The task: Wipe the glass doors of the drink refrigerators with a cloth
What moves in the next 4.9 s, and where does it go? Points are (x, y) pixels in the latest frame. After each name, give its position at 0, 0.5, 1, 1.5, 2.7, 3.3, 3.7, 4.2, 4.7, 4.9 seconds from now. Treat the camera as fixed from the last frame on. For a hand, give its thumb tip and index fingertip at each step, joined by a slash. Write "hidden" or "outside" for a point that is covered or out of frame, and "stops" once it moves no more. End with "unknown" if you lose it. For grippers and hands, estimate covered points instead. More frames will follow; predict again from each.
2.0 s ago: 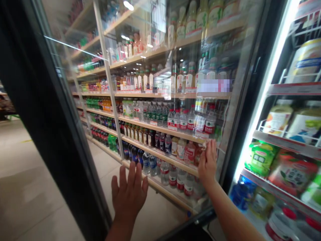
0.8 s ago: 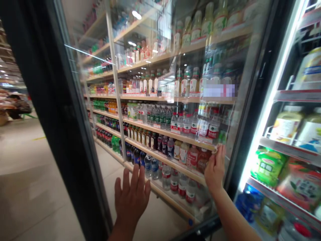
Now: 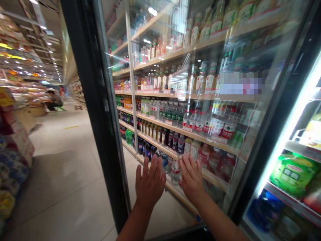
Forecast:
small white cloth: (187, 163) (180, 162) (190, 154) (195, 148) (187, 167) (191, 141) (201, 135) (205, 144) (201, 139) (181, 151)
right hand: (187, 169)/(181, 158) (183, 168)/(175, 158) (189, 164)/(184, 152) (194, 160)/(191, 147) (187, 173)/(180, 164) (190, 153)/(188, 139) (197, 148)/(196, 134) (204, 152)/(205, 139) (194, 151)/(197, 137) (188, 157)/(182, 146)

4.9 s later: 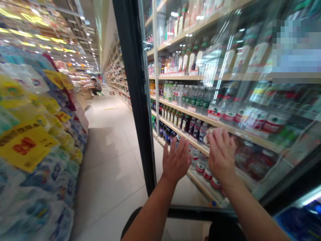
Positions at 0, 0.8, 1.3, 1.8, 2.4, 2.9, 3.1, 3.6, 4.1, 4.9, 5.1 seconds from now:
small white cloth: (213, 138) (221, 143) (216, 148) (239, 146) (257, 134) (245, 144) (261, 149) (285, 156) (242, 122) (271, 107) (278, 141)
right hand: (219, 146)/(216, 133) (223, 152)/(225, 137) (216, 155)/(213, 141) (231, 156)/(236, 142) (246, 147)/(262, 131) (241, 154)/(250, 140) (252, 157)/(266, 144) (272, 158)/(295, 152) (233, 138)/(247, 118) (260, 125)/(271, 101) (271, 146)/(291, 131)

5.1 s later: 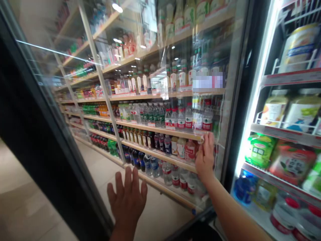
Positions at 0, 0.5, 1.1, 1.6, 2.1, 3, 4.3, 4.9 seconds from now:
small white cloth: (204, 141) (196, 144) (151, 121) (139, 214) (204, 152) (218, 163) (202, 184) (206, 160)
left hand: (143, 180)/(134, 170) (143, 180)/(136, 170) (142, 187)/(135, 176) (120, 226)/(101, 207) (141, 184)/(132, 175) (142, 182)/(130, 174) (143, 183)/(129, 171) (145, 180)/(131, 169)
right hand: (203, 145)/(207, 132) (193, 150)/(198, 137) (156, 136)/(144, 117) (133, 231)/(126, 232) (201, 159)/(206, 146) (218, 160)/(225, 154) (197, 187)/(203, 175) (204, 171)/(204, 159)

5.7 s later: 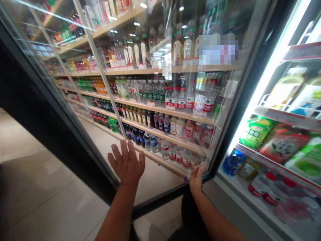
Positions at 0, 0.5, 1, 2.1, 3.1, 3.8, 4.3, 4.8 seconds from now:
small white cloth: (171, 164) (151, 180) (201, 127) (140, 144) (153, 148) (119, 124) (136, 106) (109, 100)
left hand: (142, 152)/(130, 142) (140, 154)/(131, 143) (140, 153)/(131, 144) (139, 157)/(131, 150) (154, 157)/(162, 144) (123, 129)/(121, 112) (140, 120)/(146, 100) (120, 110)/(125, 92)

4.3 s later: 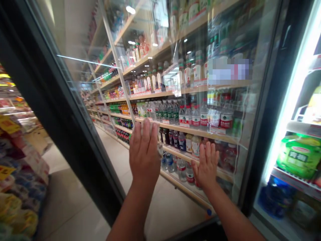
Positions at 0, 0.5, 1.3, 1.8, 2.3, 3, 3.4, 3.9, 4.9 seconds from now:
small white cloth: (150, 133) (129, 129) (181, 144) (158, 107) (141, 125) (181, 128) (185, 192) (178, 192) (132, 191)
left hand: (154, 144)/(158, 127) (137, 136)/(141, 122) (184, 154)/(192, 143) (162, 119)/(170, 102) (146, 134)/(152, 118) (185, 140)/(192, 127) (189, 202)/(196, 192) (178, 202)/(186, 191) (141, 193)/(133, 184)
right hand: (193, 159)/(202, 147) (193, 159)/(202, 147) (193, 159)/(201, 147) (192, 158)/(201, 146) (195, 173)/(200, 164) (210, 152)/(219, 140) (212, 152)/(219, 140) (189, 161)/(194, 148) (190, 163)/(195, 149)

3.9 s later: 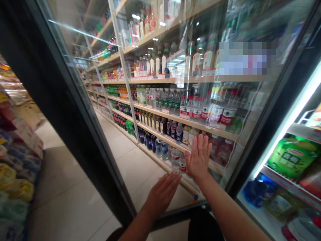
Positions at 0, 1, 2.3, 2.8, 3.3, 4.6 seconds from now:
small white cloth: (172, 178) (128, 174) (169, 169) (160, 171) (172, 158) (124, 128)
left hand: (171, 187)/(180, 178) (136, 176)/(129, 168) (171, 180)/(180, 166) (165, 178)/(168, 166) (174, 170)/(183, 155) (142, 140)/(128, 122)

